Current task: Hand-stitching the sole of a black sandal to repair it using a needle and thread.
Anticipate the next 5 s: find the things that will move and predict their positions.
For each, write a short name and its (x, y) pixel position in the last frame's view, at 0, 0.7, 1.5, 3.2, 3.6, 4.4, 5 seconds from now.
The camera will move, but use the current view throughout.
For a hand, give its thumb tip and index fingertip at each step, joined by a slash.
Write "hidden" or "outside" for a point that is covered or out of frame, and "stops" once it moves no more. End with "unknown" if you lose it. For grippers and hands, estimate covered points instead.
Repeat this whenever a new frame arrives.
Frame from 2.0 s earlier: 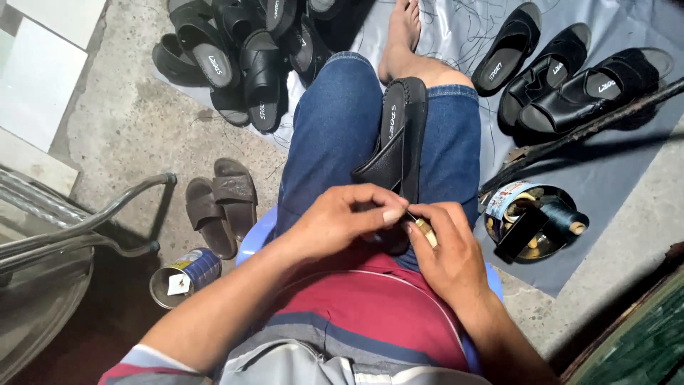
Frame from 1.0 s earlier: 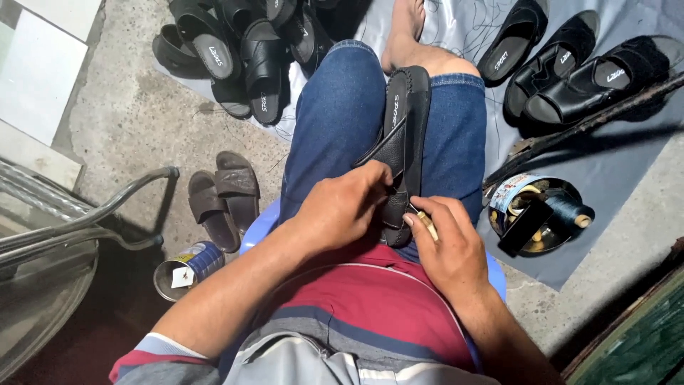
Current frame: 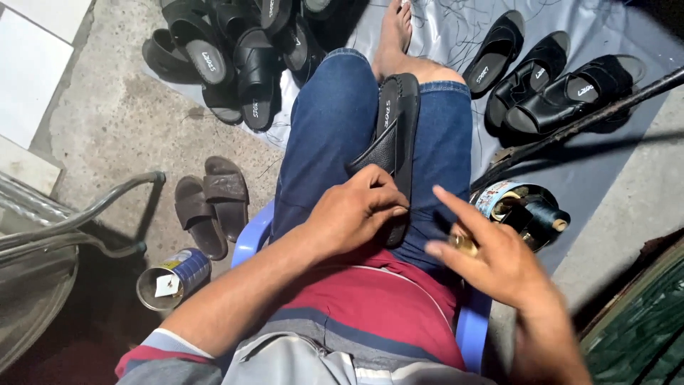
black cross-strap sandal: (392, 150) (392, 155) (394, 162) (394, 162) (365, 160) (353, 190) (358, 169)
wooden-handled stitching awl: (462, 242) (521, 244) (445, 201) (458, 203) (444, 211) (492, 259) (464, 225)
left hand: (401, 214)/(406, 208) (385, 225)/(388, 220) (355, 223)/(362, 231) (276, 185)/(256, 156) (372, 191)/(368, 157) (340, 209)/(349, 174) (354, 221)/(356, 192)
right hand: (434, 244)/(435, 190) (495, 214)/(489, 210) (423, 201)/(422, 194) (430, 198)/(429, 208) (419, 203)/(414, 207) (474, 258)/(477, 244) (476, 238)/(453, 216)

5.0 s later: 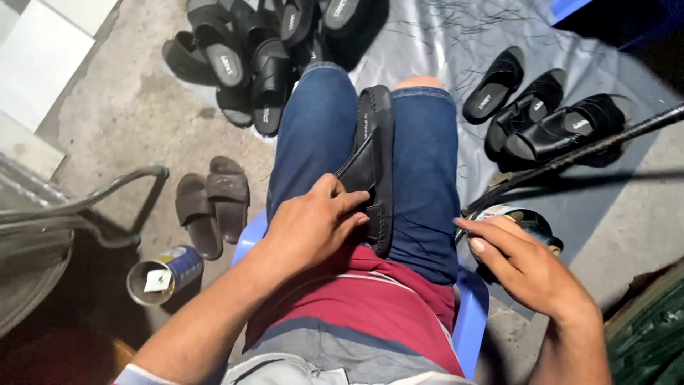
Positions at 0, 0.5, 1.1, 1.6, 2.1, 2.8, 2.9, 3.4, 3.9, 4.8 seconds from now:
wooden-handled stitching awl: (466, 232) (405, 209) (401, 206) (401, 208) (398, 211) (395, 215) (394, 214) (391, 219) (391, 216) hidden
left hand: (363, 219)/(366, 192) (370, 216)/(374, 193) (364, 207)/(368, 197) (366, 203)/(367, 202) (374, 206)/(374, 205) (344, 222)/(359, 210) (328, 217)/(341, 208) (371, 214)/(378, 208) (365, 206)/(361, 190) (358, 211)/(385, 198)
right hand: (477, 245)/(456, 223) (416, 220)/(395, 205) (412, 214)/(392, 205) (415, 218)/(394, 209) (407, 229)/(400, 221) (389, 227)/(394, 218) (389, 229)/(391, 215) (393, 227)/(387, 212) (389, 222)/(390, 206) (400, 239)/(389, 216)

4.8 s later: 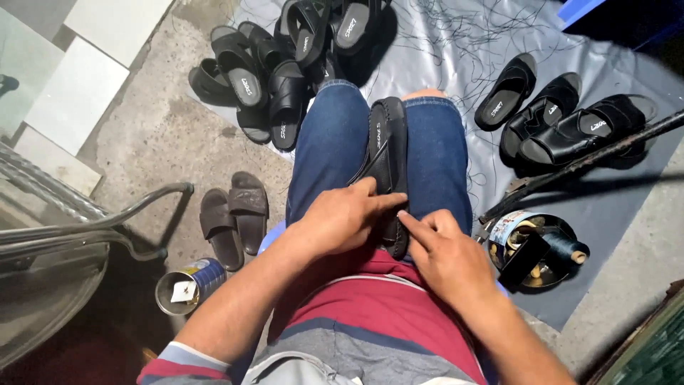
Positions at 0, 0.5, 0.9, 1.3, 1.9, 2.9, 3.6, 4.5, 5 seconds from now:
wooden-handled stitching awl: hidden hidden (439, 213) (438, 222) hidden (443, 209) (466, 218) (411, 209) (413, 209)
left hand: (372, 213)/(397, 200) (406, 221)/(413, 194) (392, 208)/(396, 204) (388, 232)/(390, 225) (370, 230)/(374, 212) (367, 198)/(383, 184) (367, 210)/(364, 193) (393, 234)/(375, 212) (390, 232)/(375, 213)
right hand: (414, 240)/(402, 218) (451, 235)/(425, 200) (417, 205)/(409, 206) (417, 230)/(416, 224) (440, 223)/(437, 196) (413, 209)/(410, 204) (473, 220)/(455, 197) (423, 216)/(401, 207) (425, 215)/(406, 209)

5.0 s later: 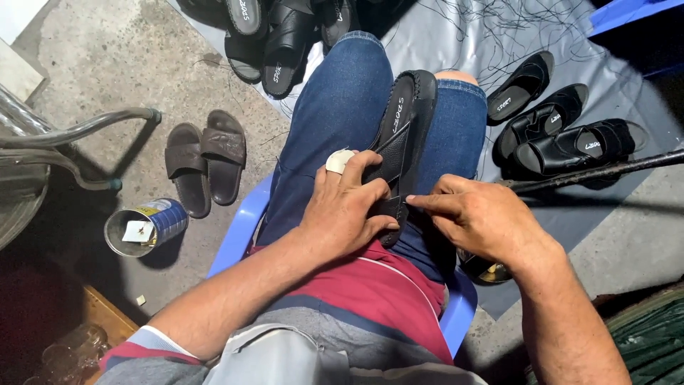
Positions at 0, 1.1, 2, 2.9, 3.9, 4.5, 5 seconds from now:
black cross-strap sandal: (403, 155) (406, 148) (422, 150) (415, 145) (406, 145) (398, 154) (401, 150)
wooden-handled stitching awl: (421, 205) (422, 203) (444, 224) (458, 238) (418, 204) (422, 214) (423, 212)
left hand: (393, 225)/(381, 201) (403, 223)/(404, 185) (387, 223)/(400, 192) (399, 222)/(417, 189) (391, 222)/(411, 165) (333, 206)/(346, 203) (399, 207)/(404, 202)
right hand: (433, 215)/(413, 203) (429, 210)/(416, 201) (427, 225)/(433, 210) (440, 234)/(452, 231) (413, 214)/(412, 192) (410, 218)/(414, 195) (416, 211)/(415, 193)

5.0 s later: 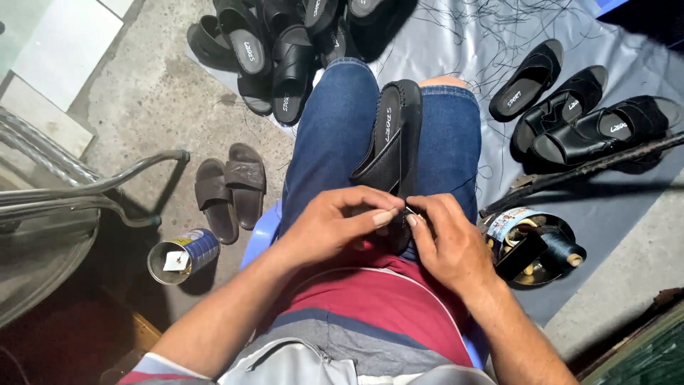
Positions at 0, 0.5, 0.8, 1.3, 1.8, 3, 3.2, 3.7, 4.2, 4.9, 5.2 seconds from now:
black cross-strap sandal: (391, 160) (395, 165) (394, 162) (391, 167) (391, 161) (387, 172) (381, 168) (381, 172) (387, 172) (383, 163) (373, 174)
wooden-handled stitching awl: (418, 217) (422, 227) hidden hidden hidden hidden (567, 222) (435, 215) (437, 216) (442, 212) (477, 222)
left hand: (388, 215)/(394, 209) (375, 201)/(373, 186) (378, 210)/(396, 208) (376, 203)/(405, 189) (406, 221)/(418, 214) (373, 240)/(382, 237) (366, 239)/(376, 235) (351, 240)/(353, 241) (368, 226)/(371, 190) (388, 243)/(397, 200) (325, 200)/(320, 216)
right hand: (412, 217)/(408, 200) (408, 220)/(409, 204) (411, 221)/(410, 204) (470, 236)/(451, 202) (453, 245)/(437, 204) (529, 216)/(529, 201) (545, 209)/(549, 184) (412, 207)/(414, 204) (416, 207)/(414, 203) (413, 214)/(407, 198) (452, 223)/(443, 206)

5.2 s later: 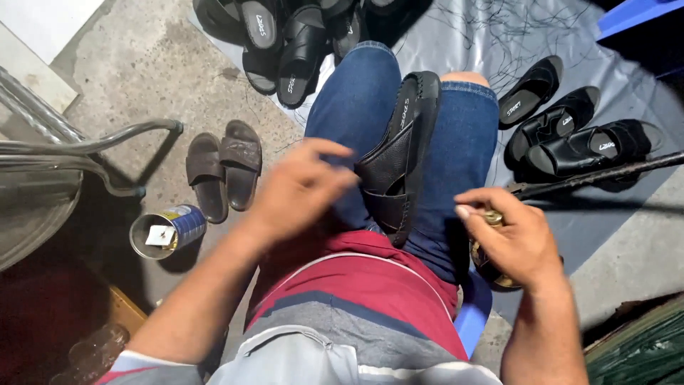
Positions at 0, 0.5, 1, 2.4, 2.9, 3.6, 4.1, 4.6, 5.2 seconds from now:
black cross-strap sandal: (400, 158) (406, 158) (409, 156) (409, 155) (414, 157) (418, 155) (420, 155) (416, 156) (414, 159)
wooden-handled stitching awl: (492, 217) (430, 210) (425, 204) (420, 201) (419, 202) hidden hidden hidden (462, 207)
left hand: (348, 180)/(341, 196) (392, 214)/(392, 188) (391, 213)/(389, 195) (373, 206)/(381, 194) (386, 217)/(388, 210) (395, 190)/(398, 179) (395, 196)/(417, 198) (405, 200)/(421, 176) (410, 192)/(413, 187)
right hand: (466, 216)/(459, 199) (444, 225)/(420, 203) (444, 217)/(418, 198) (419, 211)/(418, 200) (419, 213)/(416, 203) (418, 216)/(420, 199) (419, 219)/(420, 203) (483, 228)/(464, 192) (436, 197)/(428, 192)

